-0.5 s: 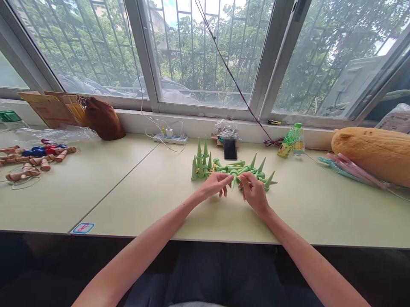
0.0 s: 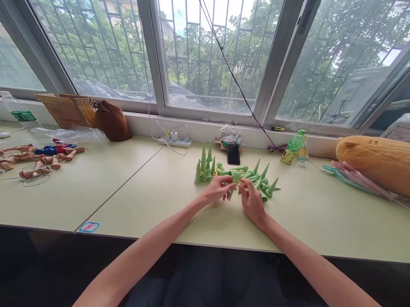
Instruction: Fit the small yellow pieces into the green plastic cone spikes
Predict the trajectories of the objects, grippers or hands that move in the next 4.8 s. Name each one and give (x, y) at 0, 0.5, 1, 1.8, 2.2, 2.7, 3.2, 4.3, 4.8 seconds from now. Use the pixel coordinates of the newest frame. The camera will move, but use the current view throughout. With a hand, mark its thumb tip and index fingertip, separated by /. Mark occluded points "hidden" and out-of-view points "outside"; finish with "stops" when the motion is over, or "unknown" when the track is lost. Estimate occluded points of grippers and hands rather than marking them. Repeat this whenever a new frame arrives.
left hand: (239, 185)/(233, 189) (235, 180)/(226, 185) (233, 180)/(231, 182) (236, 185)/(229, 184) (234, 186)/(233, 179) (231, 189)/(240, 180) (228, 173)/(228, 175) (236, 183)/(234, 182) (237, 182)/(232, 181)
right hand: (241, 186)/(239, 182) (232, 183)/(231, 179) (235, 182)/(233, 179) (239, 181)/(236, 186) (241, 180)/(239, 188) stops

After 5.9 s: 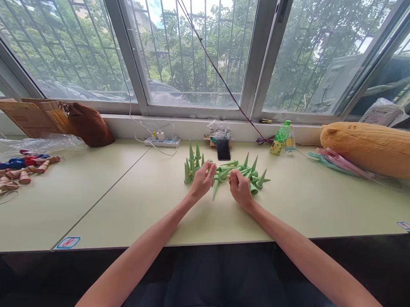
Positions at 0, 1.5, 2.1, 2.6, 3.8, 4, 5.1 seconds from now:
left hand: (217, 166)/(219, 172) (228, 182)/(224, 182) (224, 172)/(220, 182) (221, 168)/(225, 189) (225, 181)/(228, 178) (224, 178)/(226, 172) (228, 181)/(222, 185)

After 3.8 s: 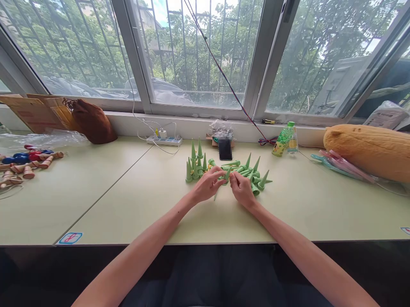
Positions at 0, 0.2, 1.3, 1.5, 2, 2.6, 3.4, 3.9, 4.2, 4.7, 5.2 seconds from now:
left hand: (226, 180)/(229, 178) (226, 178)/(228, 172) (230, 181)/(223, 185) (230, 184)/(223, 182) (227, 180)/(227, 177) (222, 169)/(220, 181) (229, 179)/(226, 183) (227, 179)/(229, 172) (227, 177)/(220, 181) (224, 168)/(226, 183) (227, 174)/(223, 185)

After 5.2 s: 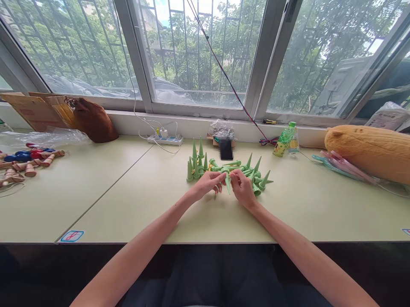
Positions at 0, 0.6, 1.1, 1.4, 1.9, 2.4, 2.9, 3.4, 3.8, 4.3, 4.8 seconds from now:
left hand: (228, 174)/(224, 185) (230, 182)/(228, 179) (226, 173)/(222, 178) (225, 167)/(226, 187) (227, 170)/(227, 185) (232, 181)/(227, 183) (230, 181)/(234, 175) (227, 171)/(226, 184) (229, 171)/(230, 188) (233, 183)/(225, 185) (230, 181)/(230, 178)

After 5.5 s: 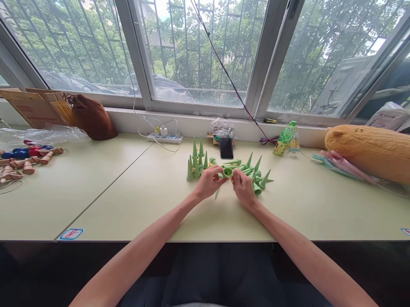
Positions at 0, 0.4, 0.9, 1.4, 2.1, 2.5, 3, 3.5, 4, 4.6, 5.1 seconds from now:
left hand: (230, 178)/(225, 177) (225, 166)/(227, 183) (228, 170)/(229, 181) (230, 181)/(230, 178) (228, 173)/(225, 176) (231, 175)/(224, 185) (231, 182)/(228, 179) (227, 178)/(229, 173) (229, 169)/(228, 182) (230, 182)/(230, 181) (228, 180)/(233, 178)

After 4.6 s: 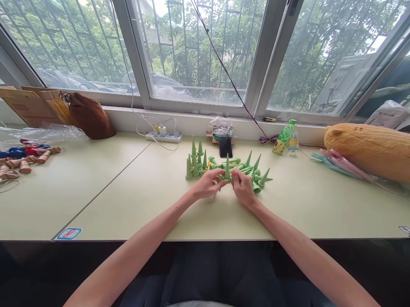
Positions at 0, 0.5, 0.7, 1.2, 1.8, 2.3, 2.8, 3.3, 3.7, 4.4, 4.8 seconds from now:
green plastic cone spike: (227, 171) (229, 173) (228, 174) (225, 175) (226, 174) (228, 173) (228, 173) (225, 178) stops
small yellow piece: (231, 175) (232, 175) (231, 175) (228, 177) (229, 177) (230, 179) (230, 178) (226, 181) (225, 184) hidden hidden
left hand: (230, 181)/(229, 180) (227, 178)/(232, 176) (228, 177)/(225, 184) (227, 176)/(223, 187) (228, 177)/(219, 185) (230, 178)/(228, 183) (228, 176)/(230, 176) (227, 171)/(228, 177) (227, 172)/(222, 180) stops
right hand: (233, 171)/(234, 182) (234, 170)/(235, 184) (233, 171)/(235, 184) (230, 177)/(234, 186) (230, 175)/(234, 185) (225, 179)/(234, 187) (225, 179)/(234, 187) (225, 181)/(231, 189) stops

